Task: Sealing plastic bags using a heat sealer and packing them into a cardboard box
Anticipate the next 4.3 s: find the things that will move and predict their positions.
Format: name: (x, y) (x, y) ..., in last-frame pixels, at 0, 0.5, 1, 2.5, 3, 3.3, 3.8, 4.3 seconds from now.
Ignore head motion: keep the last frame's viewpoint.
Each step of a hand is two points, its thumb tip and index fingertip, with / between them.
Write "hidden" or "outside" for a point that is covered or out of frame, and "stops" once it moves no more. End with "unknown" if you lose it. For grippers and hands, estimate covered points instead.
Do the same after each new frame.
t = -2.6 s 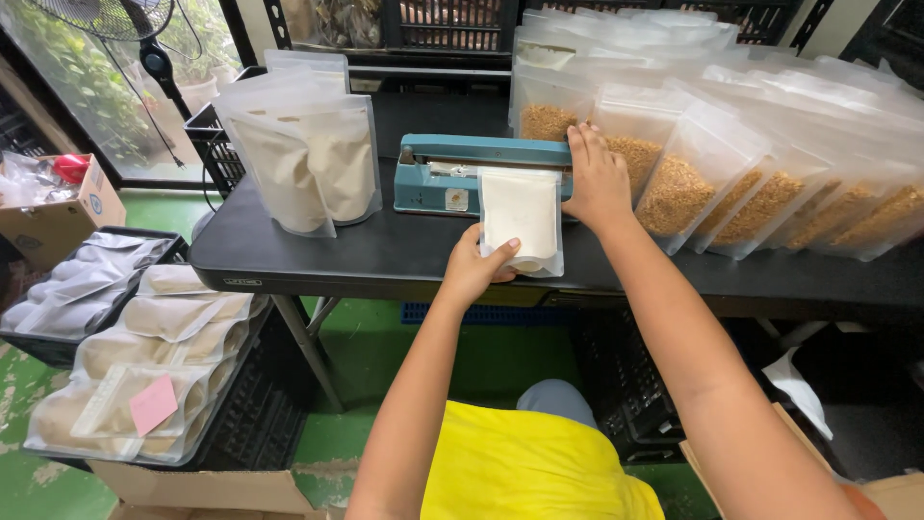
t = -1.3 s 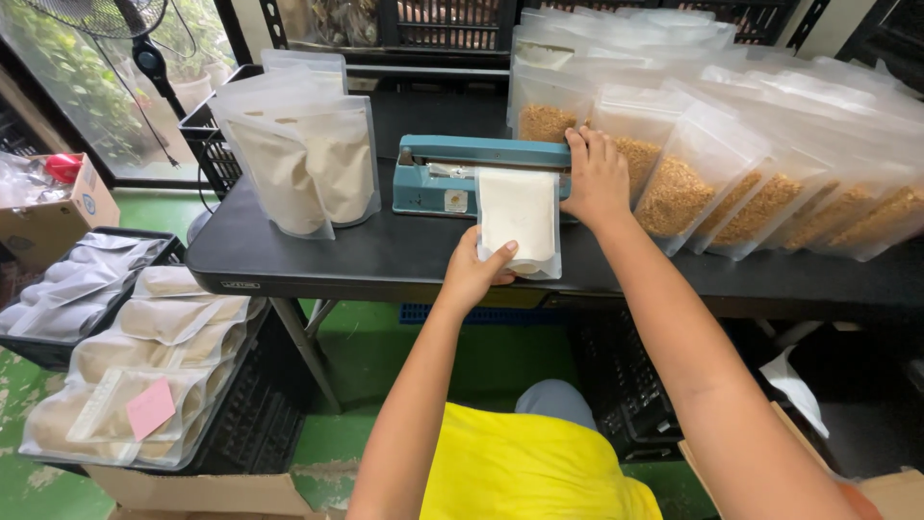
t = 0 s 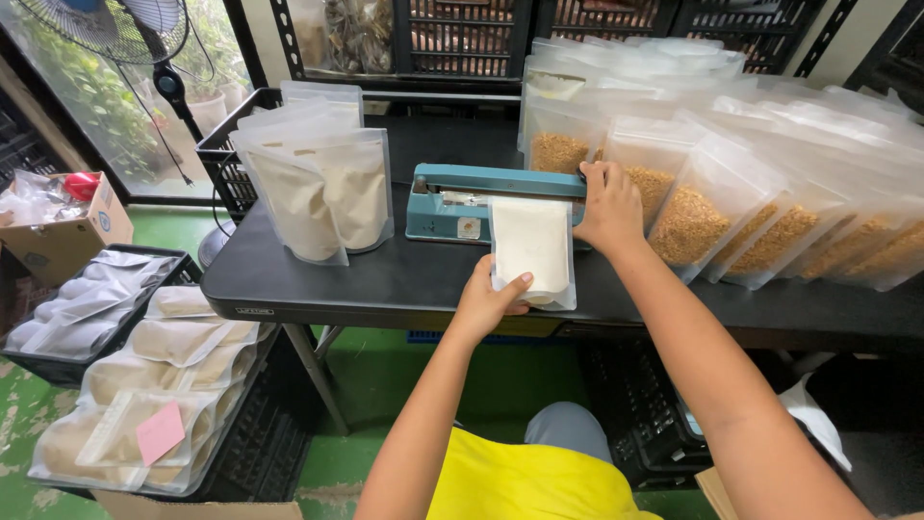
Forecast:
teal heat sealer with hinged lever: (488, 199) (489, 199) (475, 187) (517, 202) (517, 202) hidden hidden hidden
clear pouch of white powder: (531, 251) (531, 252) (523, 238) (320, 232) (320, 232) (320, 232) hidden hidden
left hand: (530, 272)/(502, 258) (530, 272)/(502, 260) (514, 286)/(499, 255) (320, 300)/(304, 280) (227, 404)/(192, 390) outside outside outside
right hand: (571, 224)/(585, 168) (579, 225)/(585, 168) (604, 166)/(575, 117) (328, 217)/(318, 189) (279, 379)/(265, 348) (224, 488)/(201, 461) outside outside

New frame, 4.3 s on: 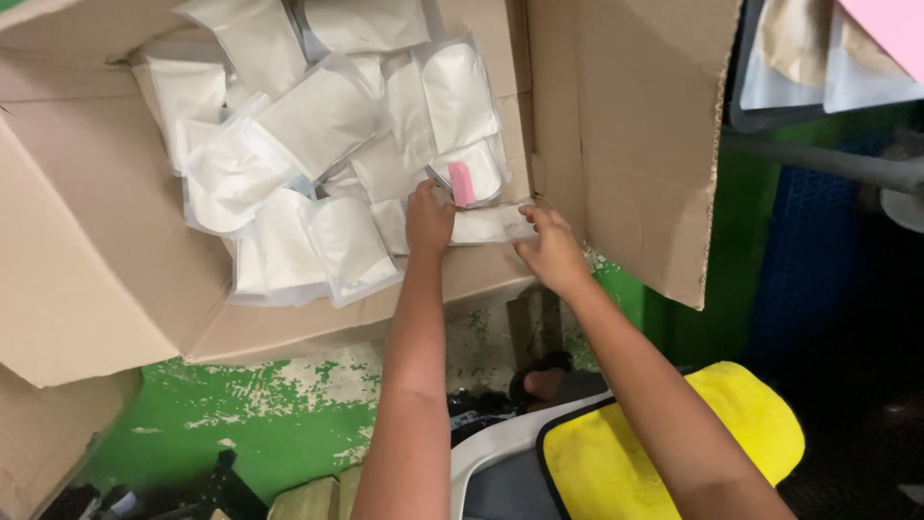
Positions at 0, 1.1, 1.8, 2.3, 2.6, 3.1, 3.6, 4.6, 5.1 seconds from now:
clear pouch of white powder: (488, 224) (488, 224) (535, 241) (681, 358) (755, 494) outside (675, 469) (633, 497) (621, 477)
yellow cloth with black trim: (650, 451) (650, 451) (650, 451) (650, 451) (650, 451) (650, 451) (620, 437) (641, 473) (636, 452)
left hand: (447, 204)/(432, 182) (414, 221)/(403, 223) (573, 258)/(550, 197) outside outside outside outside outside outside
right hand: (518, 244)/(522, 210) (464, 260)/(464, 221) (589, 298)/(577, 287) outside outside outside outside outside outside

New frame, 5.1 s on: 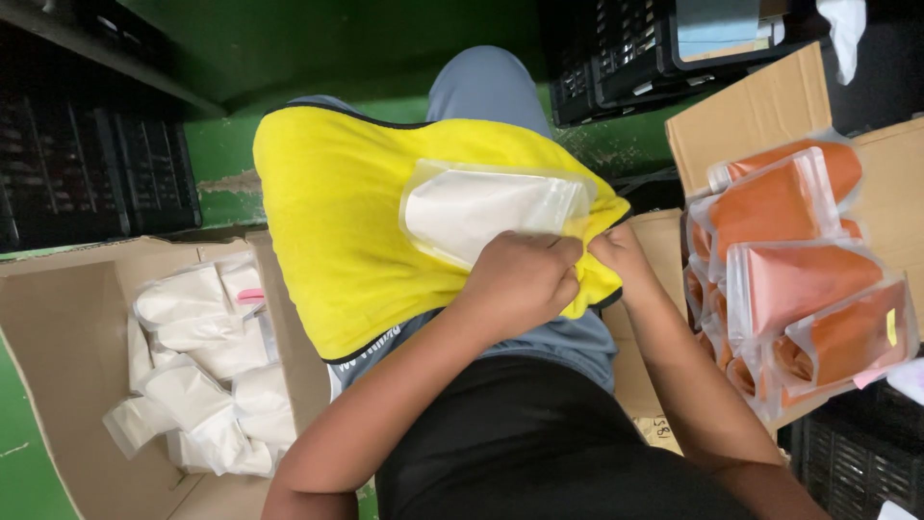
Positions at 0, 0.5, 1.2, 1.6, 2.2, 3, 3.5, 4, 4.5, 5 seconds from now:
clear pouch of white powder: (494, 212) (496, 220) (499, 244) (493, 242) (493, 241) stops
left hand: (572, 273)/(569, 261) (585, 283)/(573, 273) (561, 204)/(551, 192) (554, 204)/(555, 212) (551, 197)/(545, 207) (546, 198)/(541, 208) (544, 194)/(538, 206) (543, 199)/(539, 205) (545, 197)/(531, 217) (542, 189)/(522, 215)
right hand: (581, 228)/(570, 223) (598, 240)/(589, 209) (579, 225)/(583, 196) (568, 214)/(573, 198) (572, 216)/(570, 198) (577, 222)/(571, 204) (577, 218)/(568, 202) (570, 212)/(563, 201) (567, 216)/(563, 196) (564, 216)/(558, 202)

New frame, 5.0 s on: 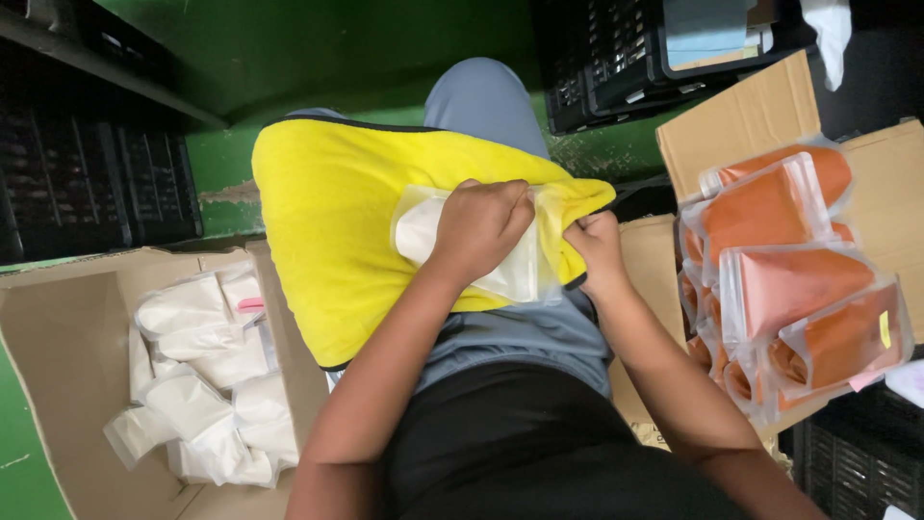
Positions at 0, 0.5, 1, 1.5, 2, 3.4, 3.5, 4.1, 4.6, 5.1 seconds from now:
clear pouch of white powder: (481, 241) (481, 240) (470, 230) (466, 183) (480, 225) (491, 207) (491, 207) (491, 207) (507, 208) (489, 209)
yellow cloth with black trim: (411, 228) (412, 228) (412, 228) (408, 229) (413, 232) (404, 240) (406, 241) (438, 216) (412, 212) (403, 214)
left hand: (533, 194)/(514, 220) (541, 187)/(511, 220) (535, 176)/(524, 181) (541, 238)/(538, 230) (565, 286)/(558, 286) (394, 140)/(387, 141) (390, 113)/(386, 118) (488, 37)/(453, 54) (570, 146)/(559, 153) (558, 150)/(543, 165)
right hand: (558, 221)/(552, 207) (560, 209)/(550, 209) (543, 242)/(539, 228) (559, 239)/(572, 214) (567, 229)/(560, 208) (571, 165)/(567, 146) (575, 167)/(569, 147) (582, 171)/(579, 156) (593, 167)/(579, 171) (562, 176)/(555, 173)

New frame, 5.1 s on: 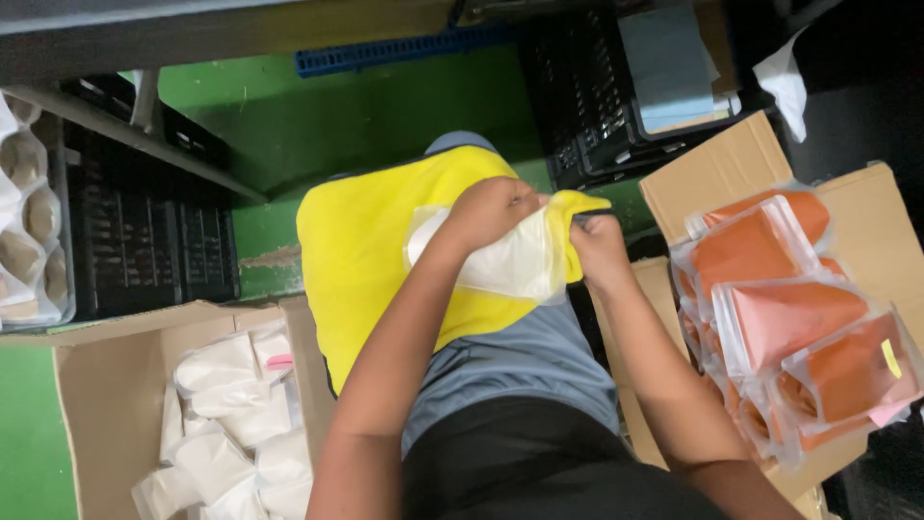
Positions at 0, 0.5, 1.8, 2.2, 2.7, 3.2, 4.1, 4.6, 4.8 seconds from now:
clear pouch of white powder: (491, 253) (480, 256) (473, 255) (478, 255) (481, 252) (470, 240) (489, 172) outside outside
yellow cloth with black trim: (419, 264) (417, 268) (410, 265) (412, 266) (413, 268) (418, 273) (439, 231) stops
left hand: (545, 201)/(536, 215) (531, 202)/(519, 223) (522, 195)/(513, 220) (523, 197)/(511, 222) (524, 199)/(513, 218) (505, 180)/(495, 200) (468, 187)/(427, 72) (425, 30)/outside outside
right hand: (557, 226)/(551, 223) (550, 220)/(543, 226) (542, 210)/(527, 216) (538, 227)/(538, 204) (553, 198)/(538, 206) (534, 257)/(541, 236) (519, 66)/(514, 72) outside outside

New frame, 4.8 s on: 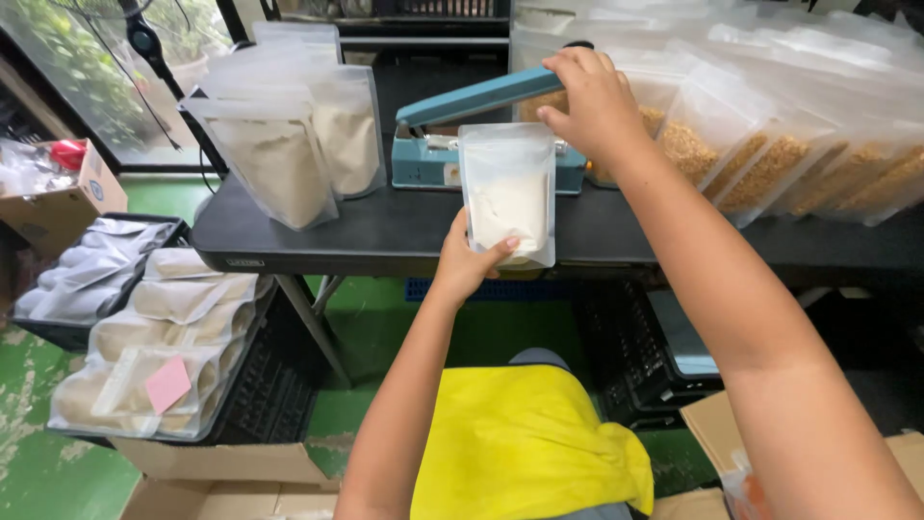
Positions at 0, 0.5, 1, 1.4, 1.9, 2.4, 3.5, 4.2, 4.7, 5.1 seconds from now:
teal heat sealer with hinged lever: (469, 130) (484, 133) (475, 138) (478, 141) (478, 141) (473, 143) (468, 144) (472, 138) (506, 152) (506, 152)
clear pouch of white powder: (508, 195) (502, 194) (503, 196) (503, 197) (500, 196) (501, 196) (498, 197) (499, 195) (432, 192) (287, 181)
left hand: (513, 238)/(485, 204) (515, 213)/(467, 191) (514, 212)/(466, 190) (516, 210)/(468, 192) (511, 210)/(465, 195) (512, 212)/(466, 194) (508, 217)/(466, 195) (504, 217)/(463, 194) (441, 254)/(409, 204) (295, 260)/(264, 248)
right hand: (542, 110)/(545, 61) (556, 149)/(559, 69) (553, 193)/(555, 110) (549, 183)/(552, 113) (547, 180)/(552, 112) (547, 178)/(556, 117) (545, 170)/(557, 121) (550, 160)/(554, 85) (448, 132)/(448, 128) (280, 124)/(279, 123)

